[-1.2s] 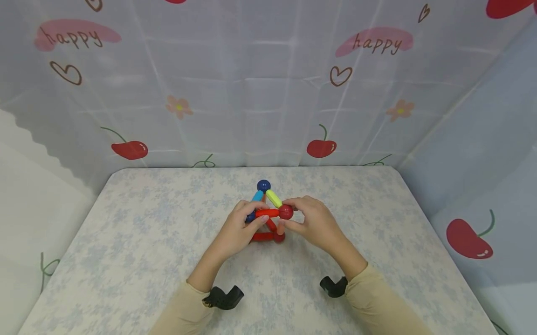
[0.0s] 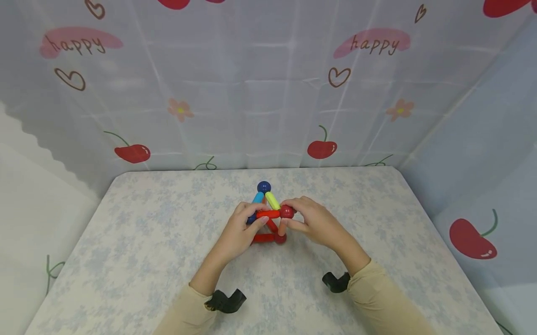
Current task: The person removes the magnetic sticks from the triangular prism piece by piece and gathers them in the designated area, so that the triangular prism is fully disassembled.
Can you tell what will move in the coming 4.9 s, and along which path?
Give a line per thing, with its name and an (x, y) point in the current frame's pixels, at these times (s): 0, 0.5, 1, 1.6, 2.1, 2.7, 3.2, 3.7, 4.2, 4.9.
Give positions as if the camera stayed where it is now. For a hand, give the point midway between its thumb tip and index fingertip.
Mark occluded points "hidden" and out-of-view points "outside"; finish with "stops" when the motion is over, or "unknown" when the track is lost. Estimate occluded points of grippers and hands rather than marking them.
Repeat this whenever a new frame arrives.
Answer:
red magnetic ball: (287, 212) (286, 209) (286, 209) (285, 208) (286, 207) (305, 194) (326, 186) (334, 185) stops
right hand: (284, 216) (283, 214) (283, 213) (283, 211) (283, 211) (303, 197) (324, 187) (333, 184) stops

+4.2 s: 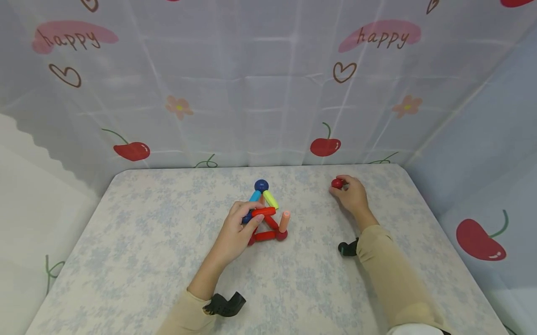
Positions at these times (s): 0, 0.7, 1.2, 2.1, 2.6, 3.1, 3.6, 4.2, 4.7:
yellow-green magnetic stick: (270, 199) (270, 199) (270, 199) (270, 199) (270, 199) (270, 200) (273, 198) (277, 191) (279, 186)
left hand: (267, 212) (266, 211) (261, 204) (257, 190) (262, 182) (265, 181) (264, 182) (265, 182) (268, 185)
right hand: (337, 183) (338, 184) (340, 182) (313, 179) (284, 195) (278, 202) (279, 201) (279, 193) (280, 188)

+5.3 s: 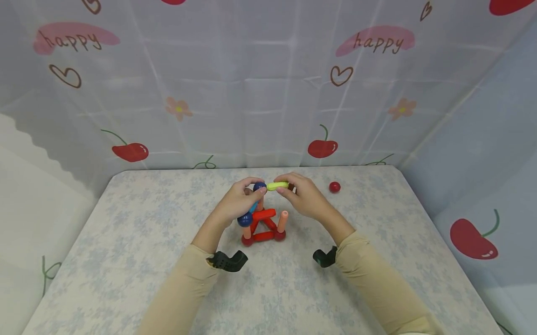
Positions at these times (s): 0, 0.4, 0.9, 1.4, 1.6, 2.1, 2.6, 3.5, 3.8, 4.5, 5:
yellow-green magnetic stick: (278, 185) (279, 186) (316, 173) (353, 178) (362, 183) (367, 188) (367, 190) stops
left hand: (268, 186) (269, 187) (262, 185) (262, 186) (261, 185) (257, 186) (254, 190) (246, 218) stops
right hand: (278, 188) (280, 188) (316, 173) (354, 178) (362, 183) (369, 188) (369, 191) (358, 186) (335, 185) (277, 209) (264, 216)

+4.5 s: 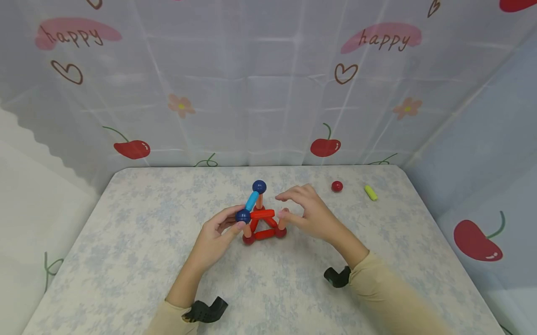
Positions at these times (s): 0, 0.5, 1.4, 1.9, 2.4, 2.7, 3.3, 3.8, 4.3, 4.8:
red magnetic stick: (263, 214) (264, 213) (298, 196) (360, 187) (391, 190) (391, 191) (389, 194) stops
left hand: (248, 215) (249, 217) (244, 217) (246, 217) (247, 217) (247, 217) (248, 215) (250, 211) (255, 206) (255, 204)
right hand: (279, 208) (266, 215) (300, 198) (360, 188) (395, 191) (394, 193) (392, 197) (393, 191) (363, 177) (308, 180)

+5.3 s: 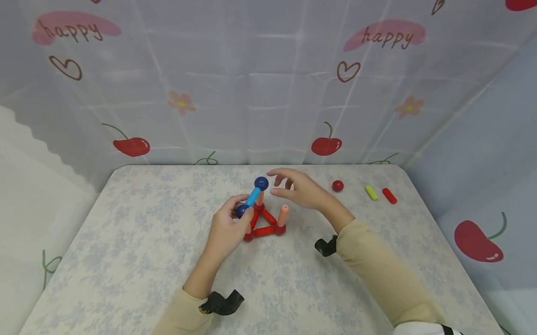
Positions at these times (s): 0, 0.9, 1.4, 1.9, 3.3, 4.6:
dark blue magnetic ball: (261, 183) (264, 186) (264, 185) (264, 183) (309, 187) (337, 197)
right hand: (272, 184) (264, 189) (265, 188) (264, 188) (309, 189) (336, 197)

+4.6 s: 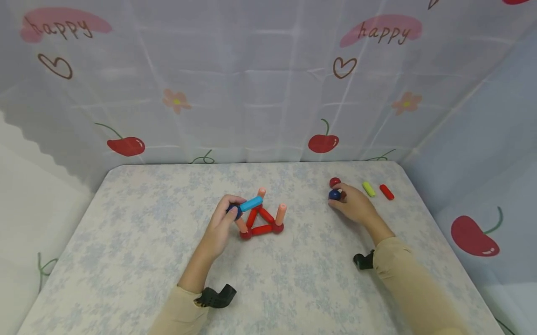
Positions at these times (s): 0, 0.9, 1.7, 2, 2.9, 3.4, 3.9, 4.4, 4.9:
dark blue magnetic ball: (335, 195) (314, 182) stops
light blue magnetic stick: (251, 204) (253, 203) (262, 213) (263, 212) (265, 211) (280, 196) (322, 181) (358, 183) (359, 186)
dark blue magnetic ball: (234, 211) (234, 210) (242, 211) (244, 210) (246, 210) (245, 211) (248, 213) stops
left hand: (243, 204) (244, 205) (248, 207) (250, 207) (252, 206) (253, 209) (253, 212) (253, 212) (253, 216)
right hand: (334, 195) (315, 181) (304, 184) (288, 198) (268, 215) (282, 199) (324, 183) (359, 182) (360, 186)

